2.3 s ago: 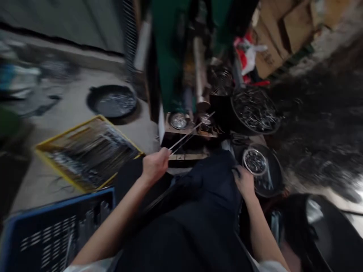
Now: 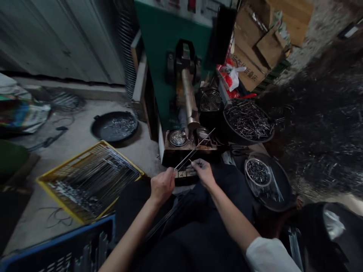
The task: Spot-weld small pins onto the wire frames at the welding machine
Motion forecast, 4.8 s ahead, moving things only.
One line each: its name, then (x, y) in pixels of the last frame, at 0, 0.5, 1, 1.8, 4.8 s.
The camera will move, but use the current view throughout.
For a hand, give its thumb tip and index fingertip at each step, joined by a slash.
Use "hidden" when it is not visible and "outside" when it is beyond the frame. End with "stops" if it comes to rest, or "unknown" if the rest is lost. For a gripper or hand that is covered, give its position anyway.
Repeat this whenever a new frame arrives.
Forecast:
rectangular wire frame: (190, 155) (190, 150) (194, 146) (196, 139) (74, 190)
small metal pin: (192, 162) (182, 157) (186, 153) (189, 144) hidden
left hand: (175, 172)/(173, 177) (173, 166)/(173, 172) (177, 161)/(176, 167) (179, 154)/(179, 158) unknown
right hand: (191, 162)/(192, 164) (181, 156)/(183, 158) (185, 152)/(187, 155) (187, 145)/(189, 146) unknown

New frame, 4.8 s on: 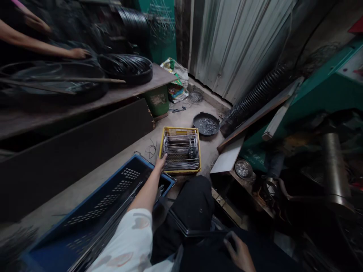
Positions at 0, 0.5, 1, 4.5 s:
rectangular wire frame: (196, 230) (194, 230) (214, 223) (247, 242)

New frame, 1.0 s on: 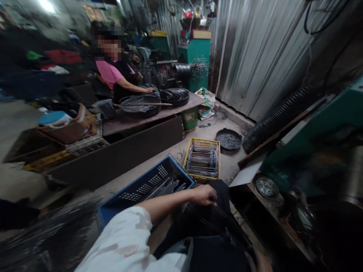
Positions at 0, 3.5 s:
rectangular wire frame: (227, 223) (262, 254)
left hand: (214, 206)/(209, 203) (232, 243)/(232, 221)
right hand: (247, 253)/(245, 248) (307, 231)/(307, 239)

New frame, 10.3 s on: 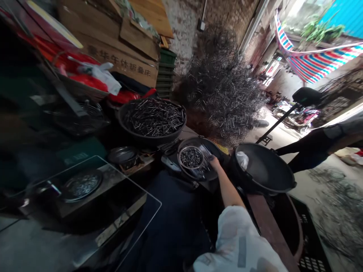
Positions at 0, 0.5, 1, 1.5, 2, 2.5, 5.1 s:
rectangular wire frame: hidden (48, 265) (39, 261) (39, 259) (34, 257) (5, 242) hidden
straight metal rod: (208, 155) (91, 249) (45, 247) (51, 246) (52, 243) (37, 236) hidden
right hand: (207, 161)/(207, 157) (131, 271)/(108, 246) outside outside outside (87, 265)/(36, 255) (186, 157)/(186, 157)

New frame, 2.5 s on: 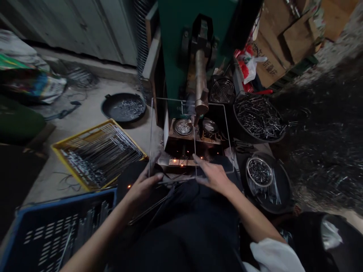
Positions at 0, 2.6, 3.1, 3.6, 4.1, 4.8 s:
rectangular wire frame: (190, 138) hidden hidden (196, 157) (190, 149) (178, 145)
small metal pin: hidden hidden hidden (267, 166) (209, 141) (195, 135)
right hand: (198, 179)/(194, 154) (262, 168)/(260, 168) (257, 172)/(257, 171) (264, 163)/(263, 162) (208, 141)/(207, 141) (194, 135)/(197, 135)

